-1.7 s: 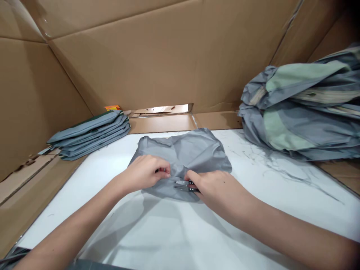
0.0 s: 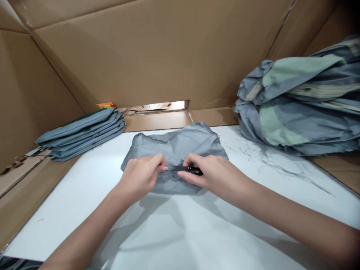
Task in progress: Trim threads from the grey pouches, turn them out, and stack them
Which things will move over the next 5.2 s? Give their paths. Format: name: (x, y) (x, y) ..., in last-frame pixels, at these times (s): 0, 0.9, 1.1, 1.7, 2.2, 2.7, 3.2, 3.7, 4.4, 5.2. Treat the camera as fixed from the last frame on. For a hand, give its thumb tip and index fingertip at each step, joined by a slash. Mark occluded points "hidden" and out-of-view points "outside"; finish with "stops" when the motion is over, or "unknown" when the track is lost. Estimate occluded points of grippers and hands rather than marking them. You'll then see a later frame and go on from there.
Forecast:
grey pouch with green stripe: (175, 155) (174, 155) (175, 158) (174, 162) (176, 164) (176, 164) (177, 164) (179, 166) (185, 173) (192, 180)
black thread snips: (188, 170) (180, 183) (185, 201) (190, 178) (187, 184) (190, 183) (189, 185) (191, 185) (188, 198) (167, 194)
left hand: (161, 164)/(159, 170) (151, 160)/(153, 167) (146, 167)/(152, 175) (148, 182)/(151, 191) (149, 185)/(153, 196) (145, 184)/(156, 192) (146, 182)/(156, 190) (146, 183)/(158, 191) (138, 174)/(143, 181) (133, 162)/(134, 172)
right hand: (182, 174)/(186, 168) (184, 174)/(180, 175) (190, 187)/(185, 184) (184, 181)/(190, 184) (181, 187)/(191, 187) (181, 188)/(191, 189) (179, 188)/(190, 189) (180, 185)/(193, 194) (179, 199)/(192, 199) (156, 194)/(171, 207)

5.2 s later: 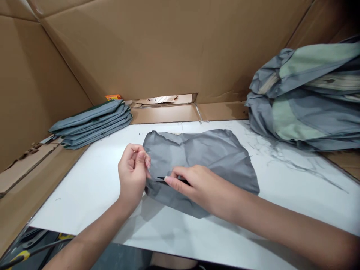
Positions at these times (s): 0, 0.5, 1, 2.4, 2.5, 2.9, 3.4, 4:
grey pouch with green stripe: (200, 169) (195, 164) (201, 157) (214, 164) (214, 164) (214, 166) (215, 168) (211, 172)
black thread snips: (175, 180) (181, 185) (208, 184) (202, 164) (201, 164) (219, 149) (239, 131) (262, 111)
left hand: (144, 148)/(144, 158) (112, 131)/(112, 139) (132, 144)/(135, 134) (197, 155)/(194, 162) (198, 154)/(195, 161) (190, 141)/(188, 151) (138, 147)/(135, 145) (216, 120)/(217, 114)
right hand: (165, 179)/(179, 192) (174, 193)/(177, 181) (208, 178)/(204, 181) (190, 165)/(204, 177) (190, 166)/(204, 178) (193, 166)/(209, 179) (277, 138)/(288, 154) (240, 115)/(256, 115)

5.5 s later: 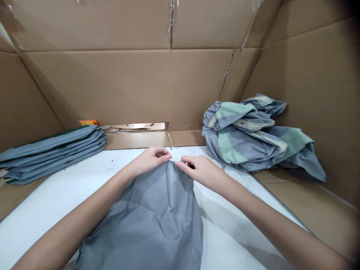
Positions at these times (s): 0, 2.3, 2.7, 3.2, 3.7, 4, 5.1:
grey pouch with green stripe: (149, 221) (117, 229) (116, 256) (116, 255) (112, 267) (111, 269) (127, 262)
black thread snips: (187, 164) (132, 170) (129, 168) (128, 189) (112, 198) (112, 195) (124, 164)
left hand: (173, 156)/(171, 160) (105, 164)/(109, 163) (109, 189)/(114, 184) (104, 177)/(105, 184) (98, 178)/(100, 185) (97, 178)/(99, 186) (95, 164)/(102, 171)
right hand: (176, 163)/(189, 172) (121, 177)/(128, 183) (116, 173)/(122, 180) (119, 189)/(126, 197) (100, 201)/(113, 209) (100, 197)/(114, 206) (114, 170)/(118, 167)

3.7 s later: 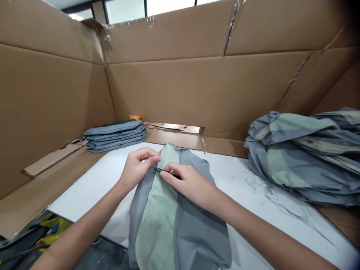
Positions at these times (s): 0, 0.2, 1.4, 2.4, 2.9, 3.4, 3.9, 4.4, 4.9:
grey pouch with green stripe: (175, 214) (176, 214) (184, 216) (195, 218) (198, 227) (199, 229) (205, 222) (220, 233) (211, 234)
black thread snips: (169, 173) (168, 171) (175, 152) (190, 160) (188, 167) (206, 172) (223, 178) (236, 176) (232, 172)
left hand: (160, 157)/(159, 162) (160, 156)/(160, 162) (159, 147)/(159, 153) (176, 161)/(173, 167) (175, 166)/(175, 173) (174, 166)/(175, 172) (151, 151)/(149, 158) (191, 159)/(191, 154) (195, 167)/(196, 173)
right hand: (162, 172)/(168, 182) (162, 169)/(168, 180) (169, 155)/(168, 154) (183, 157)/(181, 159) (180, 170)/(188, 172) (181, 170)/(186, 170) (216, 178)/(217, 162) (226, 176)/(234, 181) (231, 170)/(229, 175)

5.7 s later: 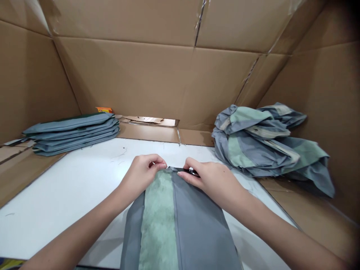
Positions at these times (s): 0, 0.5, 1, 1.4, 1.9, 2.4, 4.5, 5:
grey pouch with green stripe: (174, 224) (174, 222) (175, 222) (174, 222) (175, 222) (177, 212) hidden hidden
black thread snips: (186, 171) (186, 171) (186, 171) (184, 171) (186, 170) (209, 166) (191, 172) (192, 171)
left hand: (164, 165)/(166, 170) (163, 165)/(166, 172) (163, 166)/(166, 171) (163, 167)/(167, 172) (163, 167)/(167, 173) (153, 153)/(150, 156) unknown
right hand: (181, 173)/(188, 173) (181, 171)/(188, 173) (178, 171)/(186, 175) (175, 172)/(186, 176) (177, 169)/(188, 173) (201, 165)/(196, 167) (185, 170)/(190, 174) (188, 170)/(191, 162)

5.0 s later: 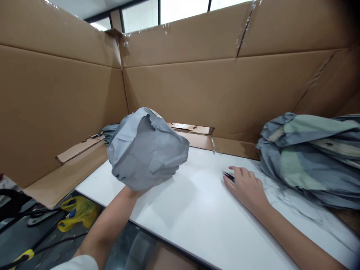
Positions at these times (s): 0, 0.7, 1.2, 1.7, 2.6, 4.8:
grey pouch with green stripe: hidden (181, 164) (189, 168) (206, 175) (212, 167) hidden
black thread snips: (230, 177) (250, 187) (250, 187) (250, 187) (250, 187) hidden
right hand: (225, 177)/(229, 170) (212, 178)/(211, 162) (222, 155)/(217, 152) (251, 179)/(254, 182) (210, 166)/(210, 156) unknown

